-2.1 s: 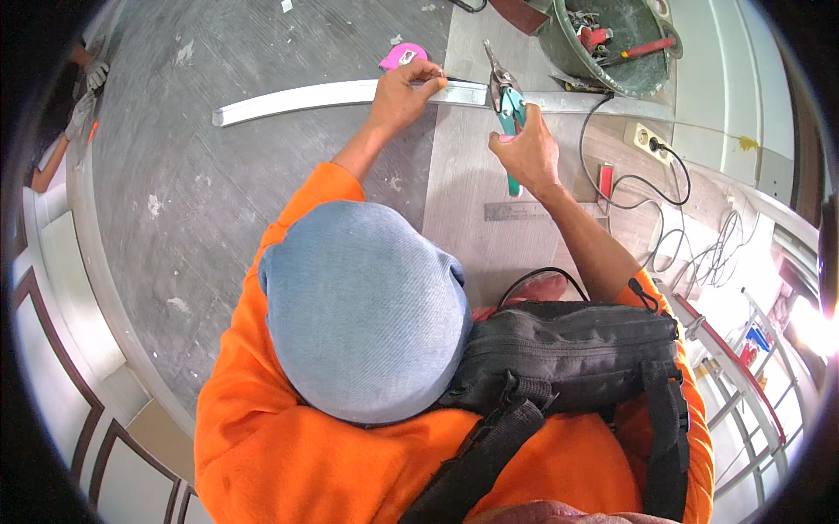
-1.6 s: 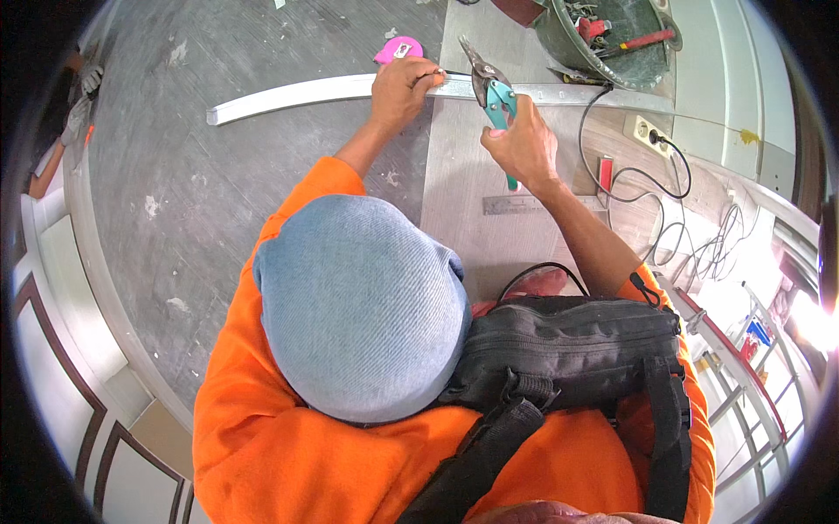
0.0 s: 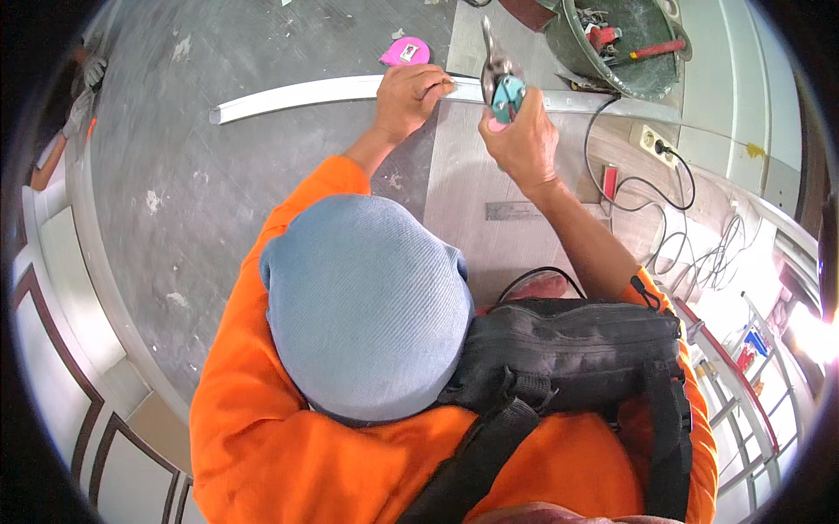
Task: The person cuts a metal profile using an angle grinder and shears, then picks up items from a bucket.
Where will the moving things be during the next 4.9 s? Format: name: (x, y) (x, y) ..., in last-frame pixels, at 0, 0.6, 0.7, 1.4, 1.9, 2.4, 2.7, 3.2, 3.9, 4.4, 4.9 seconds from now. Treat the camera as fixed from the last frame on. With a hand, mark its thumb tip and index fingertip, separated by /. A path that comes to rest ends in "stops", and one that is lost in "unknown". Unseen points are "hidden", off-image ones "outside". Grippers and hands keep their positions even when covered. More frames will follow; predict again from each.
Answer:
teal-handled tin snips: (506, 96) (514, 92) (541, 91) (578, 195) (561, 140) (397, 101) (374, 90) (309, 94) (302, 105) (293, 111) (307, 114)
thin dark metal nail: (433, 86) (425, 80) (399, 68) hidden hidden (247, 135) (247, 149) stops
left hand: (449, 88)/(445, 82) (440, 78)/(440, 74) (419, 58)/(418, 53) (360, 72)/(353, 67) (290, 110)/(284, 103) (262, 126)/(261, 122) (265, 129)/(263, 125) (264, 132)/(261, 131) (270, 128)/(264, 127) stops
right hand: (490, 120)/(508, 101) (505, 120)/(526, 104) (521, 116)/(545, 103) (587, 219)/(592, 191) (559, 168)/(564, 138) (411, 124)/(401, 85) (400, 91)/(370, 59) (324, 118)/(326, 85) (320, 122)/(315, 90) (302, 134)/(299, 103) (326, 129)/(324, 104)

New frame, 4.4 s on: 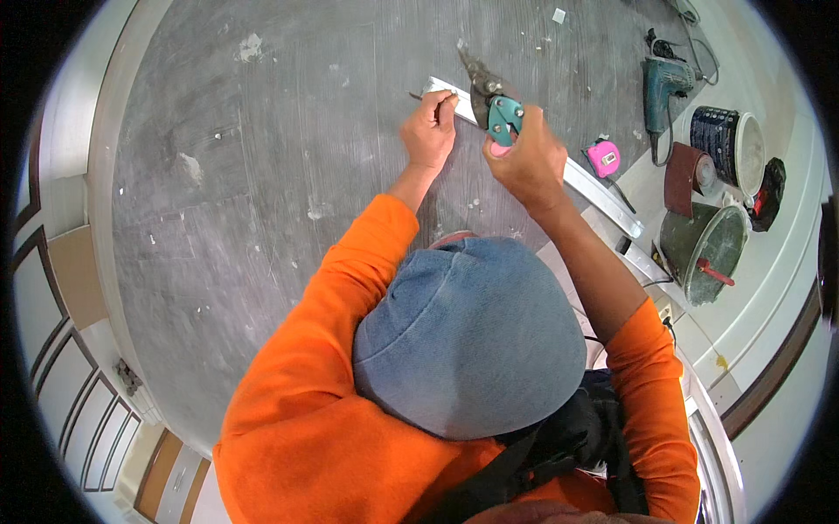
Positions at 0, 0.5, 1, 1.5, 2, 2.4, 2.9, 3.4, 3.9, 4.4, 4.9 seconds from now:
teal-handled tin snips: (503, 118) (497, 122) (559, 130) (537, 138) (514, 121) (519, 119) (501, 116) (517, 112) (489, 119) (497, 108) (485, 120)
thin dark metal nail: (417, 96) (418, 95) (422, 97) (441, 102) (415, 94) stops
right hand: (493, 142)/(516, 118) (501, 149)/(518, 130) (543, 155)/(565, 139) (530, 168)/(550, 150) (508, 150)/(531, 124) (511, 146)/(536, 122) (497, 147)/(519, 120) (494, 129)/(526, 108) (491, 142)/(513, 120) (497, 133)/(520, 113) (489, 142)/(511, 120)

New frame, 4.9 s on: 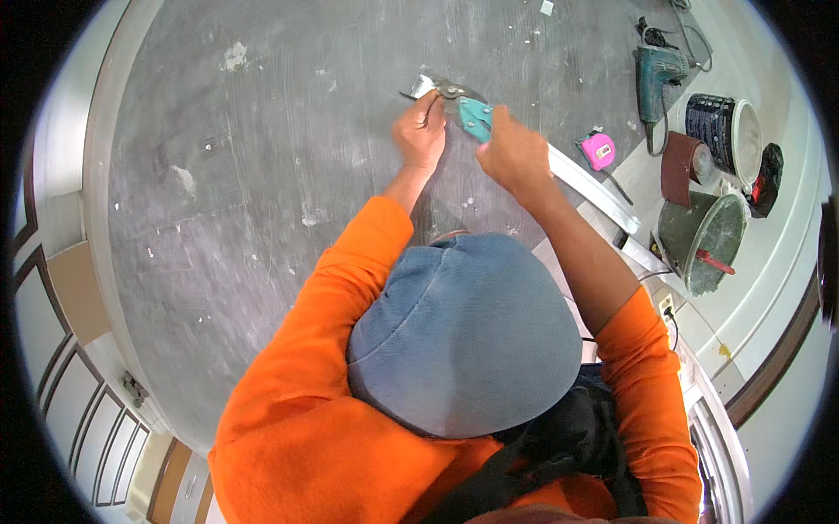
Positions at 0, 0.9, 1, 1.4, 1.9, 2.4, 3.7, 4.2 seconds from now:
teal-handled tin snips: (476, 118) (565, 152) (562, 154) (537, 143) (494, 107) (485, 106) (595, 211) (578, 175)
thin dark metal nail: (408, 96) (409, 92) (423, 89) (429, 97) (437, 102) (432, 103) (531, 139) (533, 143)
left hand: (442, 95)/(441, 90) (434, 98)/(432, 90) (435, 96)/(434, 88) (441, 91)/(442, 87) (447, 93)/(446, 88) (444, 92)/(442, 88) (543, 143)/(537, 137) (542, 144)/(541, 137)
right hand: (481, 140)/(502, 116) (550, 174)/(572, 158) (548, 178)/(569, 160) (528, 171)/(548, 151) (486, 130)/(512, 108) (486, 140)/(508, 121) (581, 231)/(602, 217) (563, 197)/(588, 187)

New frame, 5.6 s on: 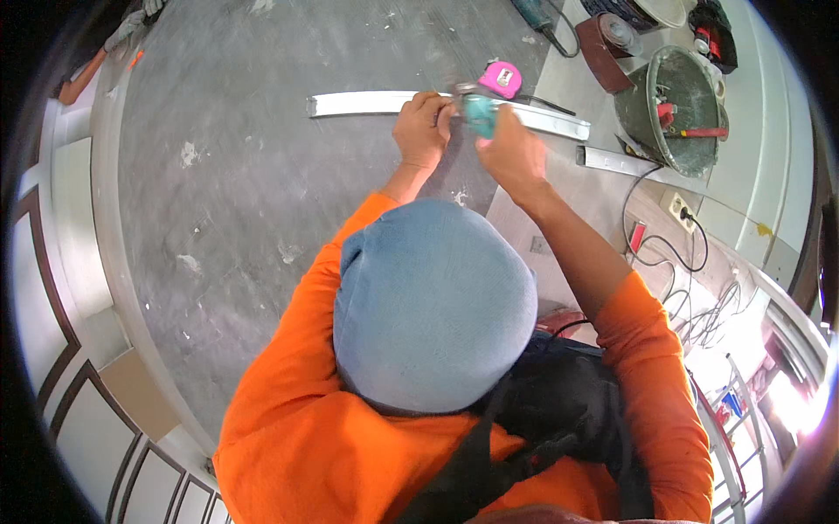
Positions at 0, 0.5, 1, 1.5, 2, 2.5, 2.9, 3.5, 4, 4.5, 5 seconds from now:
teal-handled tin snips: (478, 114) (538, 129) (567, 228) (612, 257) (592, 265) (595, 257) (597, 252) (602, 217) (614, 224) (568, 131) (522, 74)
silver metal profile: (454, 105) (454, 105) (454, 105) (454, 105) (454, 105) (467, 114) (448, 130) (450, 145) stops
thin dark metal nail: (439, 111) (420, 108) (420, 115) (419, 123) hidden hidden hidden (471, 111) (489, 120) (443, 121) (446, 129)
left hand: (449, 108)/(444, 101) (432, 105)/(431, 97) (463, 114)/(461, 108) (437, 115)/(433, 110) (462, 93)/(456, 86) (451, 99)/(445, 90) (434, 113)/(431, 106) (480, 116)/(484, 108) (501, 126)/(500, 120) (456, 120)/(450, 119) (456, 125)/(450, 122)
right hand: (480, 138)/(498, 117) (528, 153)/(547, 142) (593, 243)/(574, 207) (621, 284)/(622, 244) (604, 292)/(606, 253) (603, 282)/(608, 244) (605, 274)/(610, 240) (611, 240)/(618, 204) (602, 240)/(597, 219) (552, 156)/(583, 130) (513, 96)/(542, 64)

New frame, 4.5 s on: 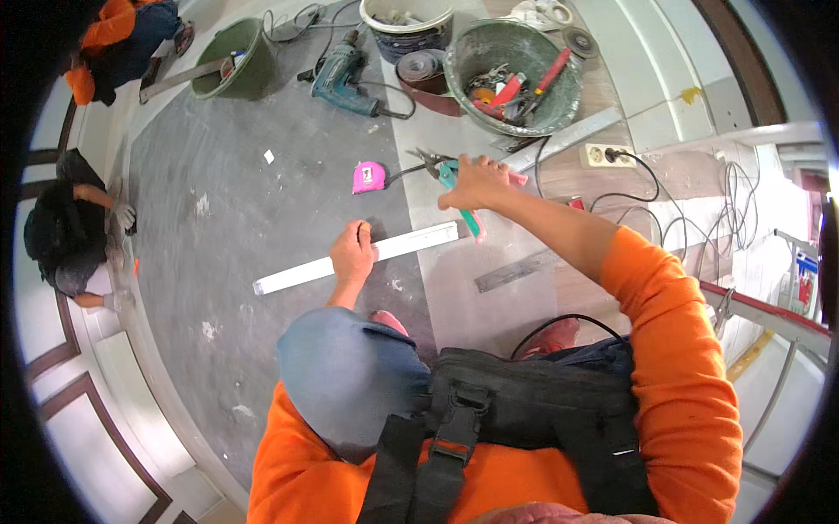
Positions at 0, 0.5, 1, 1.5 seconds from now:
teal-handled tin snips: (451, 176) (392, 156) (383, 132) (363, 82)
thin dark metal nail: (359, 232) (363, 237) (350, 228) (315, 102)
left hand: (367, 226)/(364, 227) (368, 229)/(365, 229) (352, 227)/(355, 223) (302, 114)/(319, 101)
right hand: (446, 207)/(467, 163) (396, 178)/(402, 135) (369, 157)/(391, 125) (351, 114)/(335, 74)

